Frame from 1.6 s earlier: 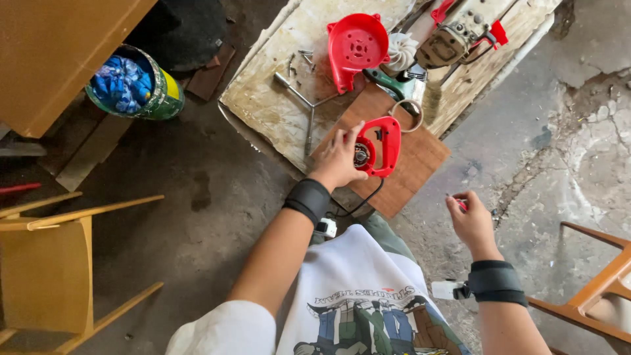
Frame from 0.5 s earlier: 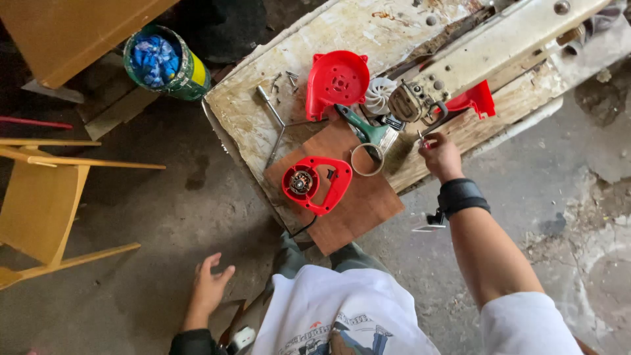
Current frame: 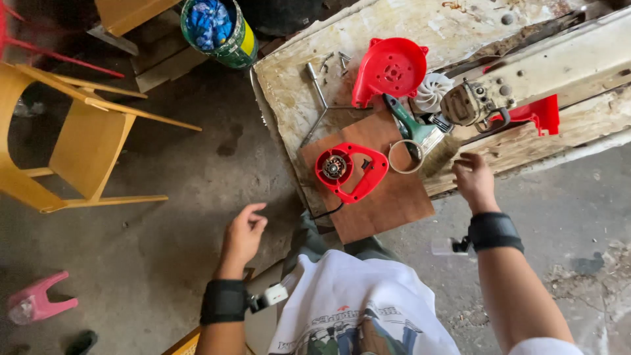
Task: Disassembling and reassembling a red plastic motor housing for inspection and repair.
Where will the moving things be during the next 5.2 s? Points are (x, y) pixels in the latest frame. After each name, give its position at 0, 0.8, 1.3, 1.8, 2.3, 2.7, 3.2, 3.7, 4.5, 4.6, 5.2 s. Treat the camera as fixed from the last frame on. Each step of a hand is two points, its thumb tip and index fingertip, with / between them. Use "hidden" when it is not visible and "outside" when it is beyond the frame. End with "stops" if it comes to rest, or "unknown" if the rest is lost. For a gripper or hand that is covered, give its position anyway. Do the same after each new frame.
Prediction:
white plastic impeller: (433, 92) (433, 92) (433, 92) (433, 92) (433, 92) (433, 92) (433, 92) (433, 92) (423, 100) (426, 90) (377, 110)
thin tape roll: (405, 156) (405, 156) (397, 157) (359, 137) stops
green-handled paintbrush: (420, 133) (420, 133) (420, 133) (392, 124) (405, 132) (404, 125) stops
left hand: (265, 220)/(263, 205) (298, 197)/(294, 176) (234, 235)/(224, 220) (229, 244)/(220, 231) (232, 237)/(223, 224) (258, 211)/(253, 195) (280, 171)/(277, 153) (346, 77)/(355, 64) (416, 97)/(422, 86) (419, 89)/(424, 77) (381, 83)/(388, 105)
right hand: (455, 165)/(461, 154) (439, 181)/(443, 174) (406, 157)/(418, 145) (394, 140)/(399, 129) (412, 147)/(416, 126) (412, 189)/(415, 174) (397, 213)/(402, 189) (366, 215)/(379, 191) (354, 212)/(371, 196) (353, 212)/(372, 196) (379, 163)/(408, 152)

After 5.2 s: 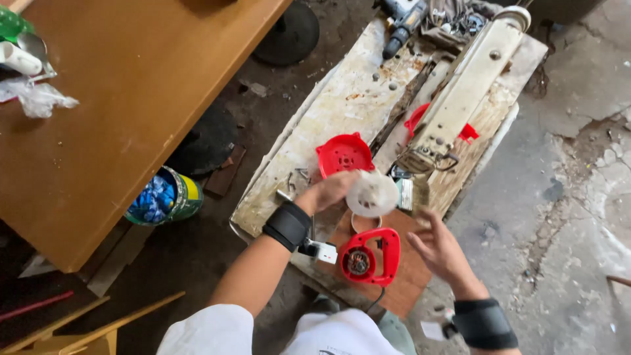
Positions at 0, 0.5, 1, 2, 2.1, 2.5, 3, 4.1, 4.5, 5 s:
red round fan cover: (345, 158) (344, 158) (337, 150) (266, 265) (267, 253) (254, 217) (246, 233) (307, 188) stops
white plastic impeller: (372, 194) (439, 248) (478, 297) (406, 202) (393, 190) (348, 157) (350, 134) stops
left hand: (360, 173)/(373, 183) (326, 164)/(308, 158) (305, 143)/(303, 141) (248, 281)/(246, 279) (246, 268)/(248, 265) (237, 231)/(237, 228) (229, 248)/(230, 242) (294, 210)/(282, 204) (343, 249)/(344, 236) (339, 256)/(338, 253)
right hand: (408, 235)/(419, 211) (441, 269)/(462, 250) (487, 308)/(496, 293) (418, 201)/(423, 188) (401, 191)/(406, 175) (355, 156)/(357, 147) (323, 184)/(330, 173) (363, 252)/(362, 245) (366, 253)/(364, 243) (372, 249)/(375, 244)

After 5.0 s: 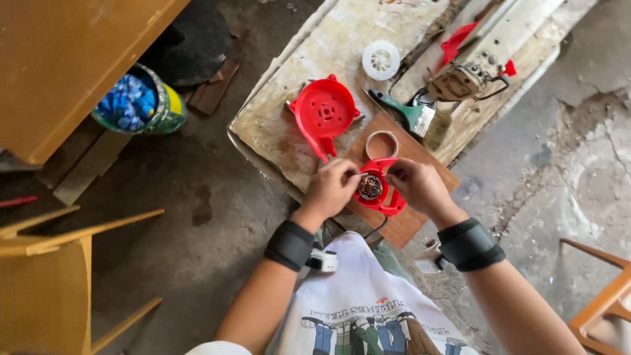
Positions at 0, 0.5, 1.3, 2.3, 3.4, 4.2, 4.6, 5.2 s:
small red-handled screwdriver: hidden hidden hidden hidden hidden (451, 170) (387, 179) (385, 178)
small silver screw: (361, 175) (318, 194) (319, 197) (337, 215) (321, 270) (340, 180) (343, 175) (335, 181)
small silver screw: (385, 176) (373, 175) (373, 175) hidden hidden hidden hidden hidden
left hand: (358, 174)/(356, 172) (313, 198)/(310, 196) (316, 200)/(313, 199) (340, 223)/(333, 222) (322, 277)/(322, 278) (336, 182)/(334, 184) (341, 175)/(334, 173) (333, 182)/(326, 178)
right hand: (388, 174)/(391, 170) (374, 177)/(374, 173) (377, 179)/(369, 172) (400, 164)/(398, 161) (418, 106)/(423, 94) (450, 176)/(450, 161) (384, 185)/(383, 176) (383, 183)/(382, 172)

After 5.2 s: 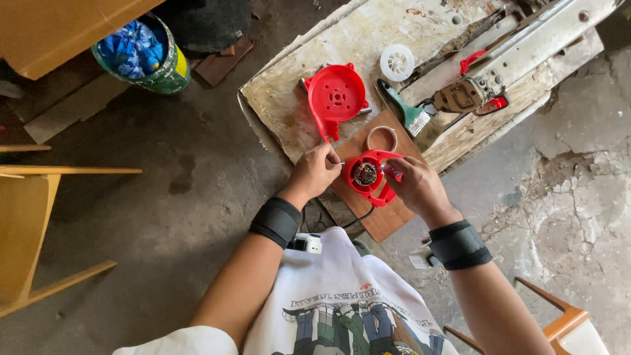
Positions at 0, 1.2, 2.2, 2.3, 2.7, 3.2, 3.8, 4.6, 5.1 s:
red motor housing with handle: (374, 177) (374, 177) (374, 177) (374, 177) (374, 177) (372, 181) (378, 187) stops
small red-handled screwdriver: (389, 170) (385, 164) (383, 167) (384, 167) (411, 177) (375, 195) (376, 199) (370, 202) (371, 202)
small silver screw: (341, 164) (340, 164) (339, 165) (340, 164) (341, 159) (350, 167) (359, 167) stops
left hand: (340, 164)/(334, 159) (340, 166)/(332, 161) (338, 165)/(331, 161) (338, 165)/(333, 161) (338, 158)/(334, 162) (350, 168)/(346, 169) (360, 167)/(355, 167) (357, 171)/(353, 164) (356, 170)/(351, 170)
right hand: (386, 174)/(388, 165) (382, 164)/(388, 158) (377, 174)/(384, 159) (381, 168)/(394, 168) (413, 184)/(415, 168) (370, 195)/(373, 174) (371, 203)/(380, 172) (366, 204)/(373, 177) (372, 209)/(368, 172)

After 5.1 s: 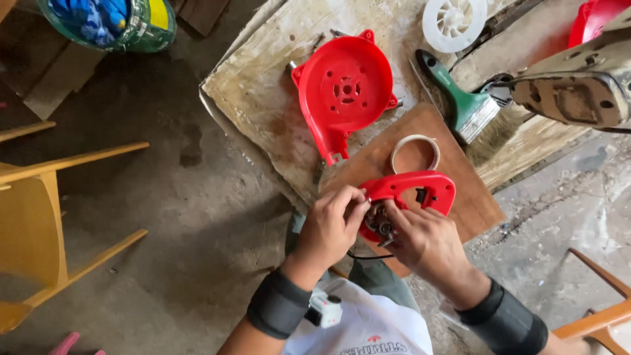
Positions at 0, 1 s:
red motor housing with handle: (404, 204) (402, 186)
small red-handled screwdriver: (387, 242) (406, 212)
small silver screw: (368, 199) (368, 172)
left hand: (366, 203)/(359, 200) (367, 175)/(357, 172)
right hand: (389, 246)/(386, 198) (387, 219)/(396, 190)

